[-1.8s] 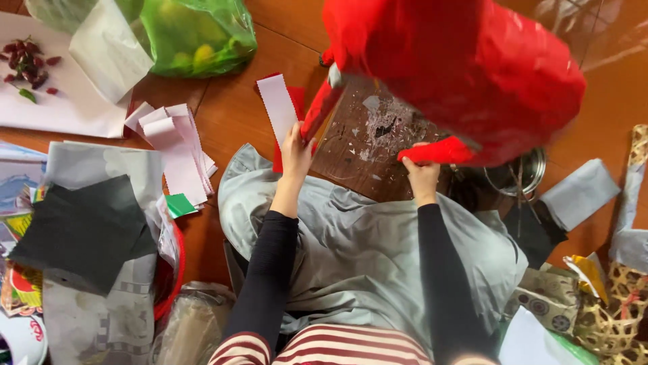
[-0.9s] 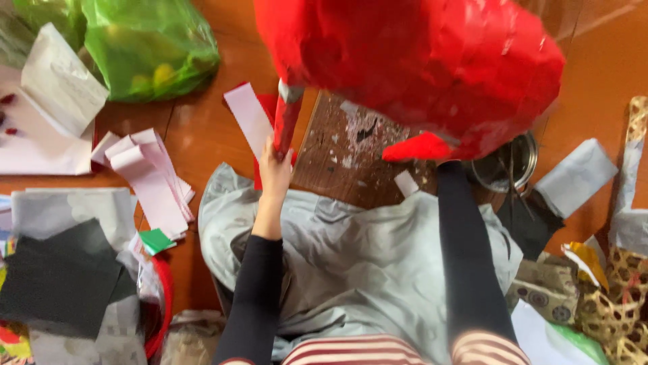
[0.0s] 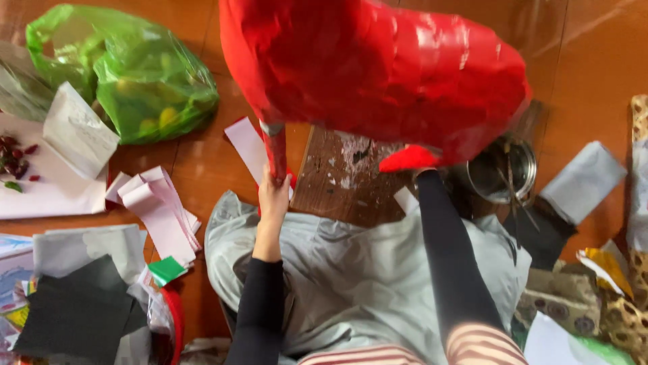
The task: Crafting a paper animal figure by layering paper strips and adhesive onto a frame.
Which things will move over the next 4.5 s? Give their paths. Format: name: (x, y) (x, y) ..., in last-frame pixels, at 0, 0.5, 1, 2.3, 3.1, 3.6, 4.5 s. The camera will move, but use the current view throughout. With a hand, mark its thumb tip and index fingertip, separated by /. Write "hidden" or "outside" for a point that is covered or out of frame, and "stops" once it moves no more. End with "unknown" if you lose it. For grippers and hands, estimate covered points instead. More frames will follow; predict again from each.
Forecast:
red paper horse figure: (380, 76) (383, 82) (398, 74) (402, 70) stops
left hand: (289, 174)/(274, 159) (286, 200)/(262, 180) (286, 199)/(265, 182) (277, 202)/(254, 183) (276, 201)/(257, 183) (279, 200)/(260, 183) (281, 199)/(260, 183)
right hand: (411, 127)/(409, 122) (387, 190)/(405, 171) (360, 214)/(367, 213) stops

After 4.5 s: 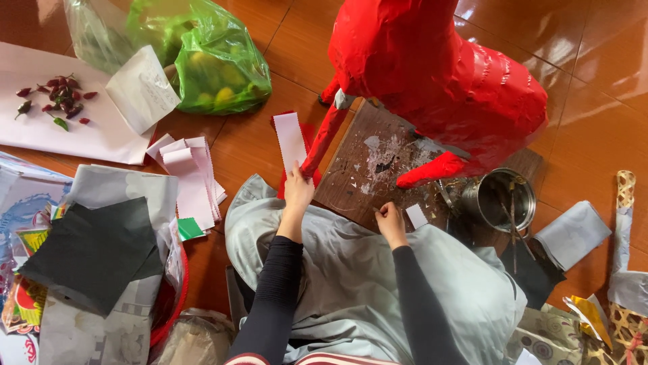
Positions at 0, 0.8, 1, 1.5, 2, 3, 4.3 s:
right hand: (376, 211)/(383, 211) (382, 196)/(379, 181) (371, 200)/(378, 179) (361, 218)/(375, 194) (361, 218)/(376, 194) (360, 216)/(372, 197) (371, 216)/(377, 195)

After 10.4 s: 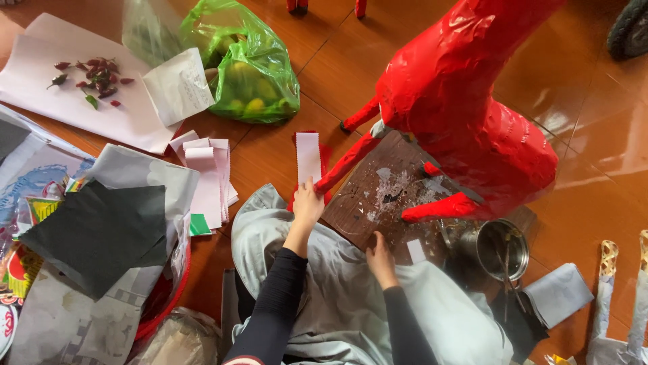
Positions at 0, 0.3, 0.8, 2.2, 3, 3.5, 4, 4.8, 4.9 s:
red paper horse figure: (468, 132) (471, 129) (471, 117) hidden hidden (387, 30) stops
white and red paper strips: (309, 160) (309, 160) (309, 160) (309, 160) (309, 160) (309, 160) (309, 160) (278, 179) (274, 174)
left hand: (321, 192)/(310, 175) (305, 179)/(295, 164) (302, 174)/(295, 164) (308, 178)/(305, 170) (305, 179)/(303, 171) (307, 185)/(306, 176) (326, 203)/(330, 190) (320, 229)/(320, 216) (348, 246)/(349, 236)
right hand: (368, 246)/(377, 228) (373, 206)/(373, 205) (365, 127)/(378, 104) unknown

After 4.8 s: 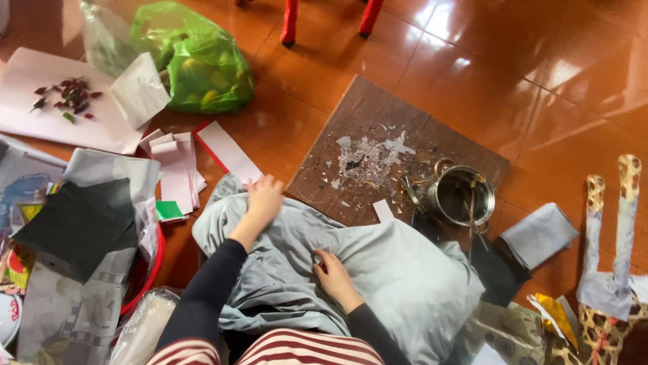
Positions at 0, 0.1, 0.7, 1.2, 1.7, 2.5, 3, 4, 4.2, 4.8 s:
woven bamboo horse frame partly covered in grey paper: (618, 296) (618, 296) (618, 296) (613, 287) outside (598, 165) (397, 138) (389, 87) (390, 110) (381, 129)
left hand: (281, 196)/(279, 185) (308, 208)/(308, 198) (350, 252)/(356, 238) (349, 250)/(355, 233) (351, 263)/(353, 247) (345, 235)/(356, 215) (284, 172)/(287, 145) (295, 120)/(286, 101) (292, 152)/(283, 124) (296, 162)/(290, 146)
right hand: (315, 264)/(315, 250) (321, 265)/(321, 254) (518, 302)/(513, 298) (589, 349)/(630, 363) (579, 346)/(619, 355) (569, 269)/(585, 266) (443, 247)/(444, 210) (386, 208)/(388, 190) (377, 205)/(387, 187) (377, 193)/(385, 182)

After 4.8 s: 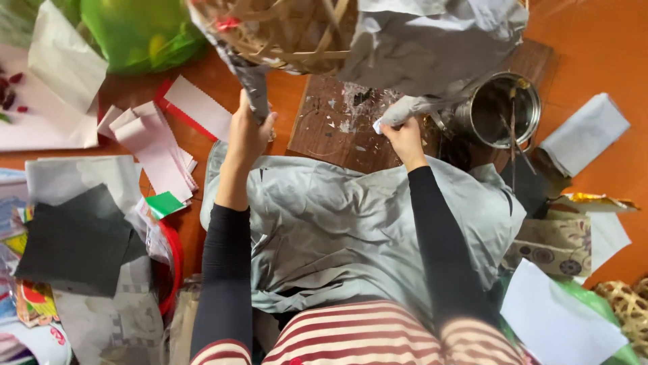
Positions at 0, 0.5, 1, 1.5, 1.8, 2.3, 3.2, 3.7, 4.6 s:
woven bamboo horse frame partly covered in grey paper: (375, 35) (368, 52) (349, 57) (345, 59) (352, 40) (364, 43) (356, 52) (358, 25) (335, 70)
left hand: (274, 115)/(261, 95) (273, 115)/(263, 102) (271, 117)/(268, 113) (273, 119)/(268, 113) (271, 103)/(261, 90) (244, 38)/(241, 5) (243, 44)/outside (279, 120)/(271, 97) (302, 165)/(290, 135)
right hand: (380, 125)/(388, 110) (394, 123)/(400, 116) (399, 114)/(407, 93) (405, 103)/(409, 90) (406, 115)/(407, 107) (387, 132)/(396, 115) (388, 122)/(396, 112) (404, 101)/(415, 100) (373, 119)/(358, 136)

